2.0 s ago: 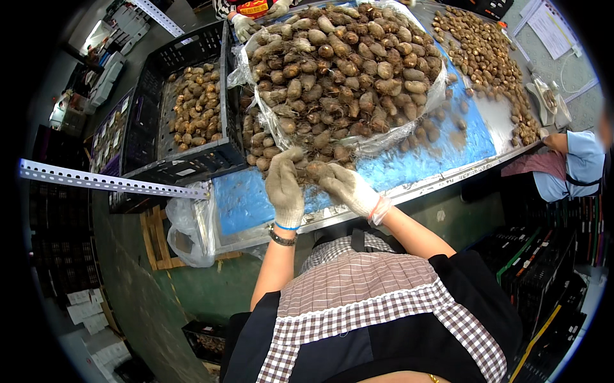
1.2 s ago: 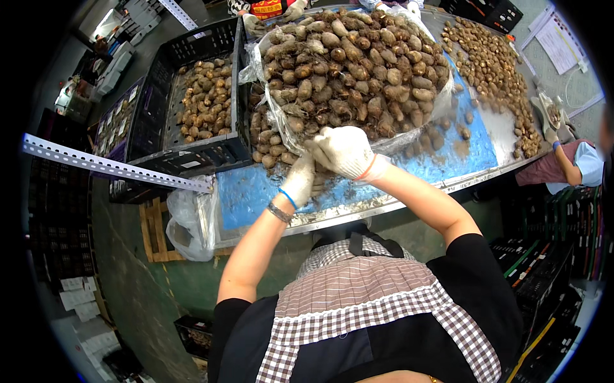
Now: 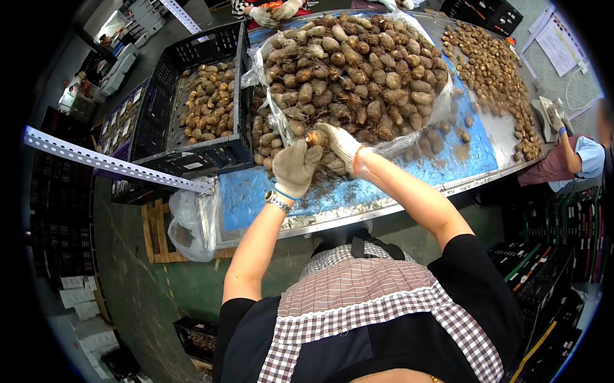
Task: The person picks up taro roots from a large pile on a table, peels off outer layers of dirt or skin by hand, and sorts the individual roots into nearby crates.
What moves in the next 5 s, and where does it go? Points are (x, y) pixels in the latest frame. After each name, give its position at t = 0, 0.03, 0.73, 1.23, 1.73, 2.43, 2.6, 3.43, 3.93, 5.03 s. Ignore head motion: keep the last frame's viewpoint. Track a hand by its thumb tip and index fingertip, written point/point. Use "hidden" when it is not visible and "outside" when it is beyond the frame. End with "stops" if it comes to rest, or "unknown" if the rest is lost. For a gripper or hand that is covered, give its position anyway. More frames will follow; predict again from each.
brown taro root with orange tip: (316, 138) (318, 138) (303, 151) (318, 158) (326, 157) (315, 146) (315, 143) (348, 153) (372, 166) hidden
left hand: (318, 146)/(308, 150) (319, 148)/(308, 152) (303, 151)/(299, 143) (318, 158)/(308, 149) (321, 163)/(313, 149) (312, 156)/(304, 139) (314, 155)/(304, 141) (328, 151)/(321, 143) (360, 164)/(355, 151) (329, 173)/(327, 168)
right hand: (322, 126)/(310, 134) (322, 128)/(310, 133) (306, 158)/(313, 144) (323, 138)/(319, 140) (325, 137)/(322, 140) (331, 149)/(321, 143) (329, 150)/(319, 141) (362, 149)/(352, 141) (386, 166)/(372, 165) (421, 160)/(424, 149)

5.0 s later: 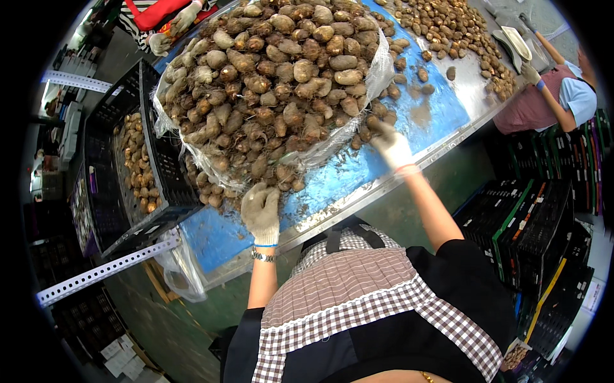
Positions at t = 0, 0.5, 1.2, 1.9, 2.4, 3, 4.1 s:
round taro root with pale tip: hidden (343, 150) (243, 214) (249, 211) (247, 217) (239, 230) (260, 200)
left hand: (272, 193)/(268, 187) (261, 205)/(242, 194) (221, 232)/(209, 224) (224, 234)/(222, 227) (240, 225)/(230, 215) (230, 213)/(227, 208) (246, 204)/(246, 200)
right hand: (373, 139)/(375, 124) (353, 153)/(342, 137) (240, 197)/(233, 203) (247, 183)/(245, 209) (244, 190)/(240, 205) (244, 235)/(231, 206) (280, 180)/(261, 193)

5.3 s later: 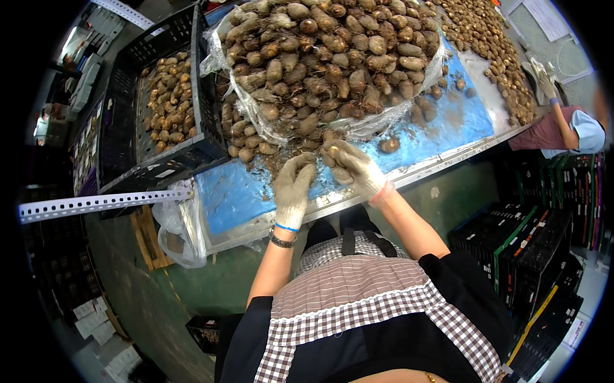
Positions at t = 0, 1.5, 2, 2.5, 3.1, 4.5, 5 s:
round taro root with pale tip: (389, 145) (389, 145) (378, 144) (368, 144) hidden (303, 139) (313, 134)
left hand: (309, 166)/(309, 157) (325, 159)/(321, 152) (319, 155)/(310, 143) (330, 160)/(315, 142) (275, 148)/(286, 153) (287, 136)/(292, 139) (315, 136)/(307, 129)
right hand: (339, 151)/(327, 146) (326, 169)/(322, 151) (377, 152)/(374, 144) (365, 152)/(363, 143) (285, 164)/(288, 152) (325, 107)/(326, 113) (314, 139)/(310, 106)

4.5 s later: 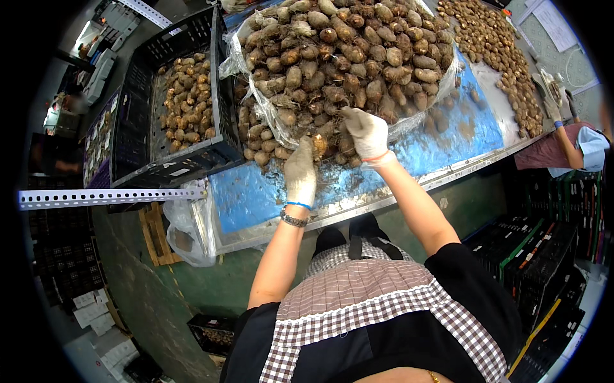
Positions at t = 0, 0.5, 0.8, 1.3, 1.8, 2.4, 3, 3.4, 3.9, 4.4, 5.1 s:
round taro root with pale tip: (319, 146) (329, 141) (337, 139) (359, 145) (425, 124) hidden hidden hidden hidden hidden hidden
hairy taro root: hidden hidden hidden hidden hidden (328, 159) (296, 167) (295, 169) (195, 129) hidden hidden
round brown taro root: hidden hidden hidden hidden hidden hidden hidden hidden (348, 146) (354, 163) (326, 174)
left hand: (303, 142)/(308, 145) (332, 143)/(324, 136) (291, 127)/(293, 135) (319, 131)/(317, 133) (302, 160)/(272, 146) (320, 170)/(321, 167) (280, 168)/(284, 171) (271, 171)/(274, 157) (194, 154)/(219, 129) (322, 176)/(307, 152) (329, 178)/(316, 162)
right hand: (342, 115)/(342, 121) (330, 146)/(328, 113) (341, 146)/(347, 111) (358, 154)/(362, 123) (418, 132)/(429, 118) (327, 164)/(325, 150) (296, 149)/(291, 165) (303, 145)/(300, 136) (349, 154)/(351, 152) (354, 168)/(350, 156) (327, 149)/(319, 167)

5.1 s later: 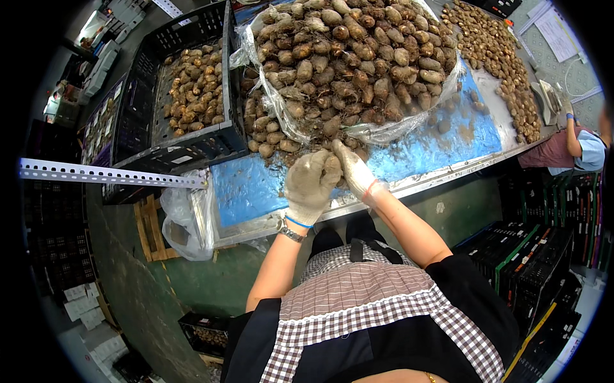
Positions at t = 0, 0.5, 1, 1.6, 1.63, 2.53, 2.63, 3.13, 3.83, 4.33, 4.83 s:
round brown taro root: (332, 166) (321, 168) (315, 158) (338, 161) (339, 161) (368, 165) stops
elongated taro root: hidden hidden hidden hidden hidden (295, 157) (294, 164) (308, 160) (315, 138) (325, 148) (412, 144)
left hand: (334, 170)/(322, 155) (302, 153)/(320, 169) (301, 150)/(306, 158) (335, 158)/(327, 144) (335, 156)/(329, 146) (280, 153)/(288, 148) (277, 154)/(289, 153) (295, 154)/(292, 147) (307, 161)/(300, 145) (325, 159)/(312, 141) (297, 157)/(288, 149)
right hand: (333, 143)/(324, 160) (312, 163)/(319, 163) (316, 161)/(309, 150) (338, 151)/(328, 151) (339, 152)/(330, 152) (308, 160)/(309, 133) (296, 166)/(289, 145) (309, 139)/(299, 147) (330, 135)/(321, 129) (348, 135)/(346, 134) (409, 139)/(406, 130)

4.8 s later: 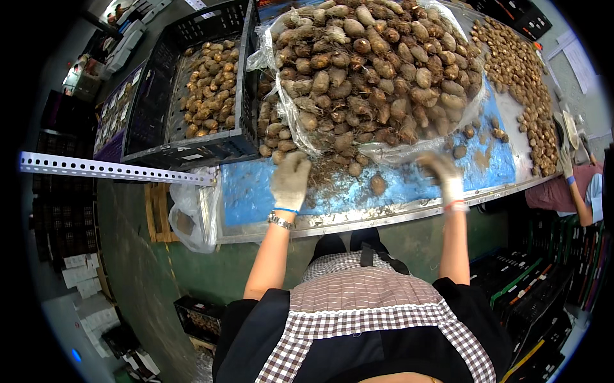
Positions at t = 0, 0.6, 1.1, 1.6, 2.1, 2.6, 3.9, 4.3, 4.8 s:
oval brown taro root: hidden (301, 145) (308, 168) (319, 171) (337, 168) (356, 149) hidden hidden hidden
small taro root with pale tip: hidden hidden (283, 154) (283, 154) (283, 154) (283, 154) (284, 153) (318, 162) (311, 169)
left hand: (310, 165)/(302, 156) (303, 152)/(290, 136) (314, 175)/(298, 156) (323, 177)/(311, 161) (318, 163)/(321, 158) (317, 162)/(319, 155) (290, 158)/(275, 150) (308, 158)/(314, 157) (295, 158)/(308, 158)
right hand: (425, 163)/(424, 153) (364, 167)/(363, 151) (315, 160)/(314, 149) (333, 164)/(324, 155) (349, 162)/(333, 164) (370, 156)/(352, 150) (495, 171)/(485, 157) (333, 177)/(334, 148) (314, 172)/(310, 157)

